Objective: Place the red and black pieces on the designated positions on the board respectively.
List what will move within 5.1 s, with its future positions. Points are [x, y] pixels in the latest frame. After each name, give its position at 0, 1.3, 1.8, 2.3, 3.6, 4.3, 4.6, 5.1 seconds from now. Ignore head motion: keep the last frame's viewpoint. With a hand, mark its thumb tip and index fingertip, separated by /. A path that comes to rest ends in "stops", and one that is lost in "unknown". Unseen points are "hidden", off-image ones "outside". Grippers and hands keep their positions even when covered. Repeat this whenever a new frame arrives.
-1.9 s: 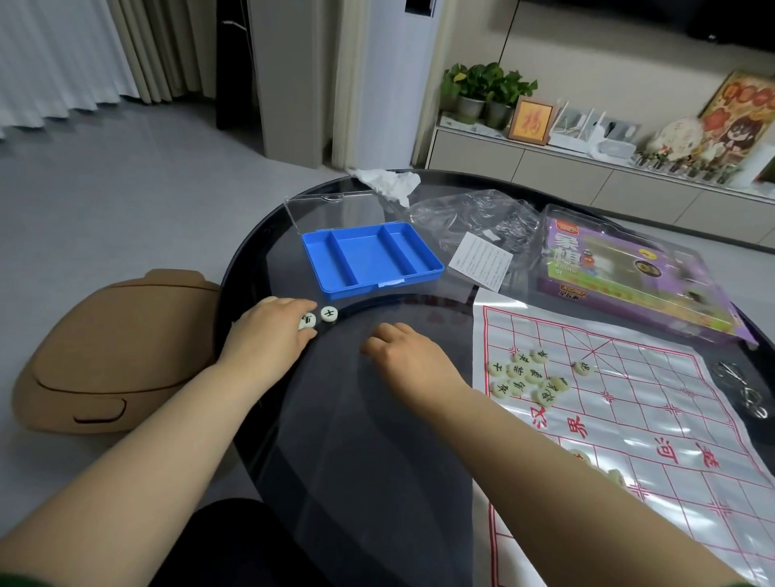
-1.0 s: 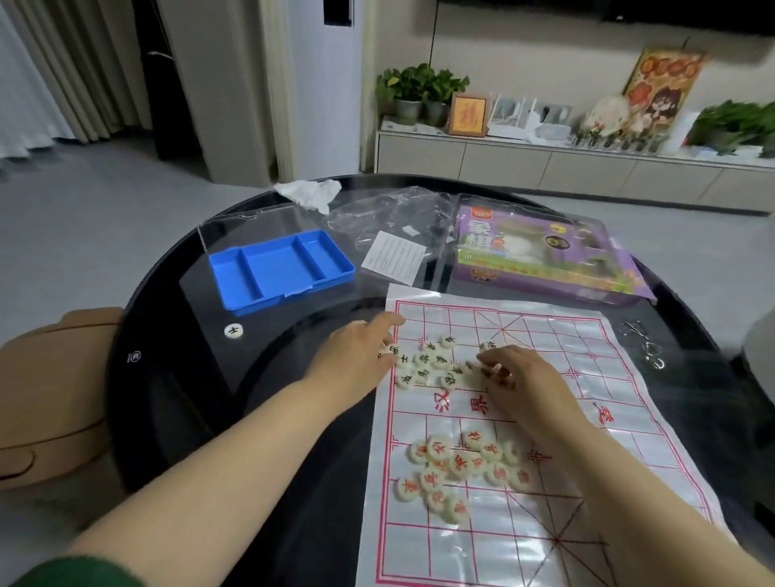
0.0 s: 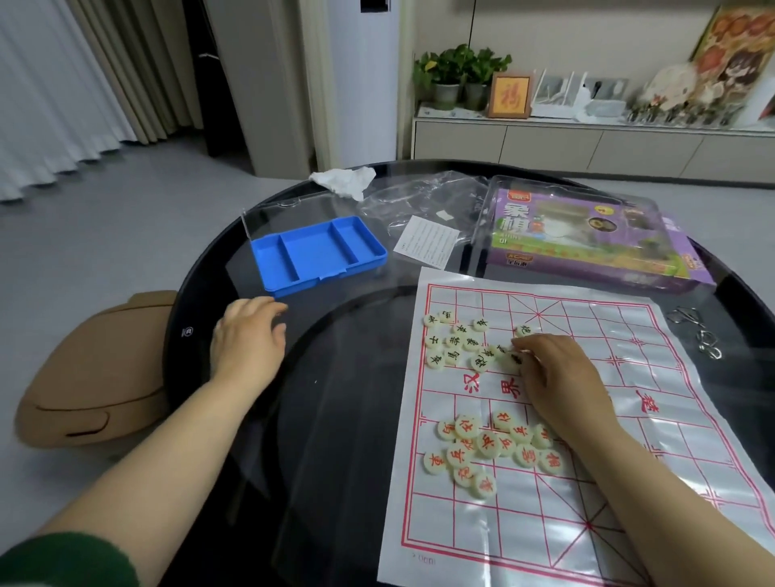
round chess piece with red soldier character: [488, 443] [488, 443] [488, 443] [488, 443] [488, 443] [423, 433] [419, 429] [404, 428]
left hand: [278, 318]/[279, 299] [443, 321]/[446, 299] [442, 339]/[451, 319] [441, 403]/[440, 353] [380, 380]/[394, 345] [393, 426]/[393, 358] [388, 437]/[390, 360] [387, 436]/[391, 360]
right hand: [524, 364]/[515, 353] [561, 345]/[541, 329] [513, 361]/[493, 350] [511, 376]/[499, 366] [430, 433]/[420, 396] [423, 445]/[414, 418] [414, 447]/[412, 417] [398, 440]/[392, 420]

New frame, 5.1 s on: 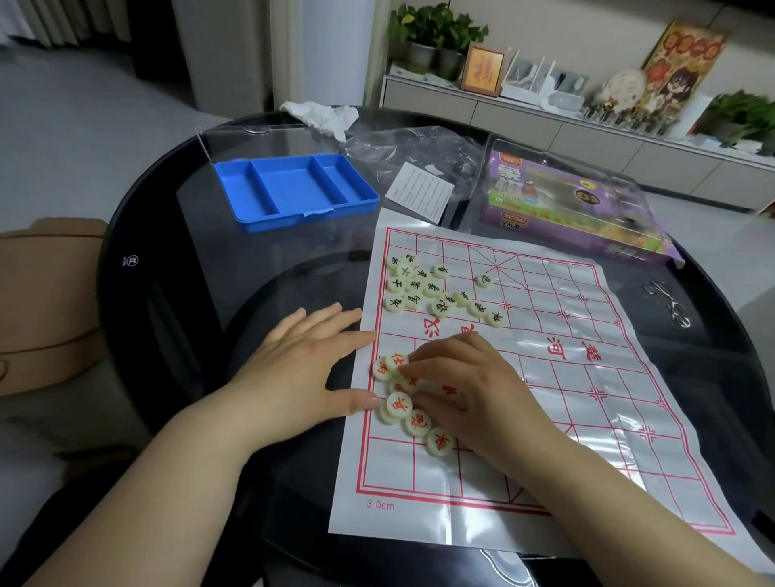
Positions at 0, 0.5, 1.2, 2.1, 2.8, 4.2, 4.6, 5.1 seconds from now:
round chess piece with red soldier character: [409, 380] [406, 328] [372, 340] [388, 370] [379, 360] stops
round chess piece with red soldier character: [503, 375] [503, 375] [503, 375] [503, 375] [503, 375] [503, 375] [487, 368] [466, 359]
left hand: [394, 387]/[396, 307] [392, 389]/[392, 309] [392, 393]/[380, 288] [387, 398]/[381, 291] [389, 394]/[380, 286] [381, 378]/[379, 301] stops
right hand: [408, 391]/[394, 372] [405, 324]/[391, 310] [366, 337]/[357, 319] [375, 364]/[362, 342] [370, 355]/[350, 333] [495, 414]/[499, 381] [409, 462]/[388, 413] [405, 428]/[389, 408]

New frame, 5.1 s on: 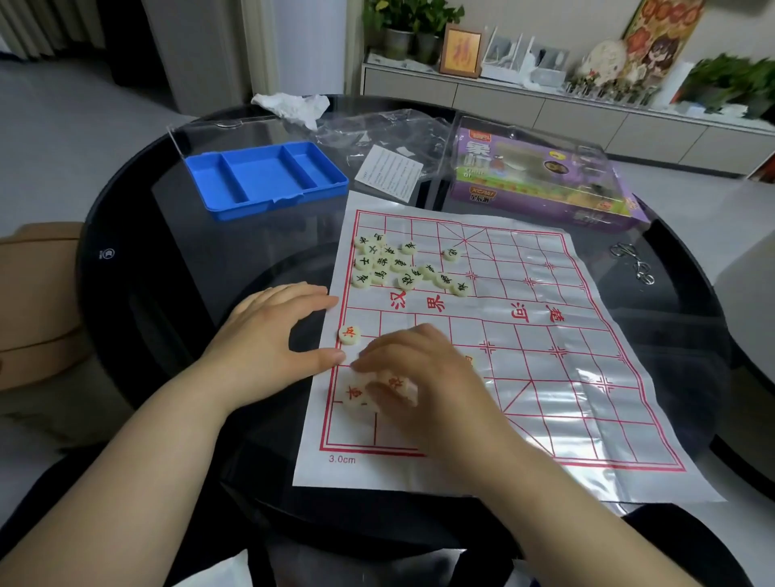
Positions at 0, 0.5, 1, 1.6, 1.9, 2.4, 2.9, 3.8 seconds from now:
round chess piece with red advisor character: [434, 363] [434, 363] [434, 363] [434, 363] [434, 363] [434, 363] [478, 350] [542, 444]
right hand: [368, 389]/[353, 372] [393, 316]/[386, 303] [407, 334]/[396, 318] [468, 351]/[465, 332] [433, 374]/[423, 336] [440, 374]/[425, 345] [460, 349]/[449, 332] [520, 448]/[514, 426]

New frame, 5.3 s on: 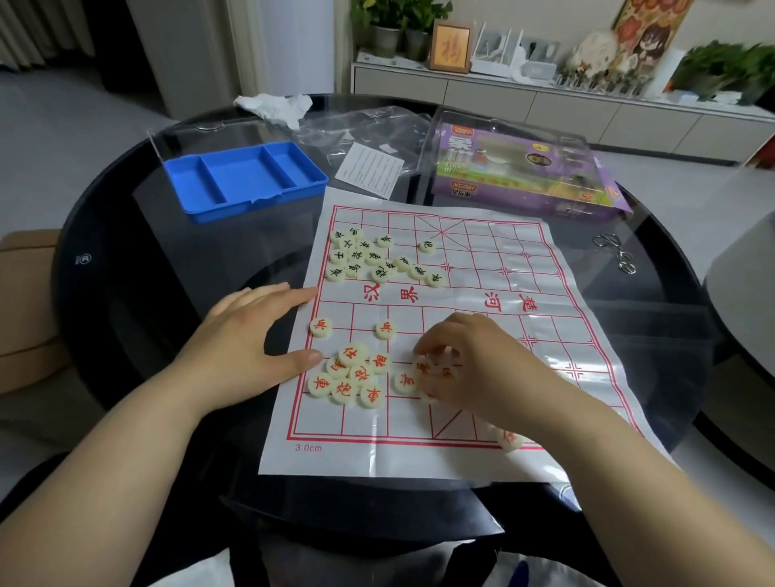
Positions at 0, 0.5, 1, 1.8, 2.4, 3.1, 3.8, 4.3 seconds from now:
round chess piece with red soldier character: [423, 366] [430, 370] [430, 373] [495, 329] [459, 330] stops
round chess piece with red soldier character: [406, 381] [406, 381] [406, 381] [406, 381] [406, 381] [407, 374] [541, 333] [532, 334]
right hand: [406, 367]/[396, 337] [413, 368]/[402, 349] [410, 371]/[404, 354] [485, 328]/[478, 314] [442, 331]/[445, 313] [384, 369]/[390, 349] [535, 336]/[523, 317] [523, 332]/[518, 299]

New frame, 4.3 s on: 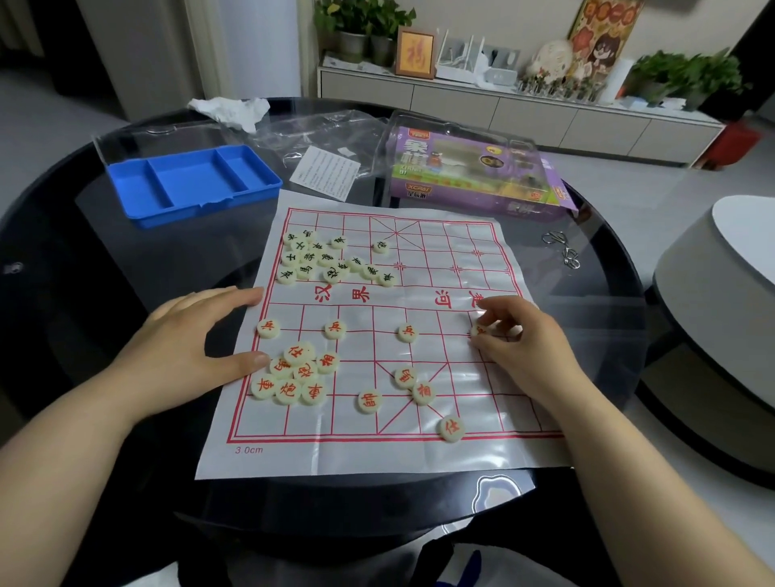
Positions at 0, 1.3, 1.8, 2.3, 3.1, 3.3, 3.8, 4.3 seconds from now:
round chess piece with red advisor character: [298, 352] [298, 352] [298, 352] [298, 352] [325, 343] [383, 329] [486, 416] [362, 432]
right hand: [472, 328]/[467, 296] [403, 361]/[386, 344] [418, 371]/[401, 364] [274, 353]/[271, 316] [317, 342]/[296, 320] [374, 337]/[360, 318] [472, 418]/[469, 408] [352, 417]/[335, 382]

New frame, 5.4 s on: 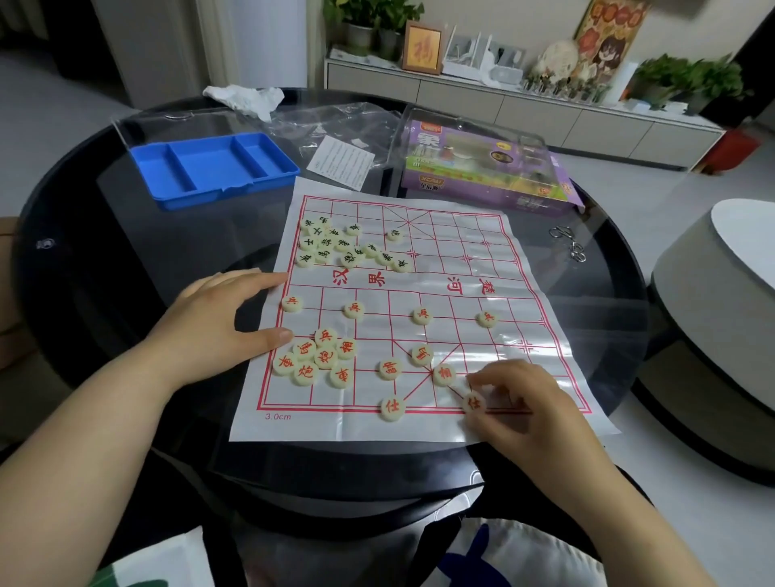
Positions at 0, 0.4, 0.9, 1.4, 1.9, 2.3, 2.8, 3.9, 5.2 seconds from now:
round chess piece with red horse character: [420, 355] [420, 355] [423, 350] [533, 407] [526, 407] [550, 404] [550, 407] hidden hidden
round chess piece with red elephant character: [346, 349] [346, 349] [346, 349] [346, 349] [346, 349] [346, 349] [346, 349] [343, 343] [500, 402]
right hand: [450, 411]/[462, 390] [411, 348]/[406, 312] [412, 339]/[411, 329] [493, 406]/[538, 418] [503, 416]/[508, 392] [526, 409]/[538, 399] [550, 349]/[544, 347] [327, 346]/[328, 324] [479, 397]/[491, 382]

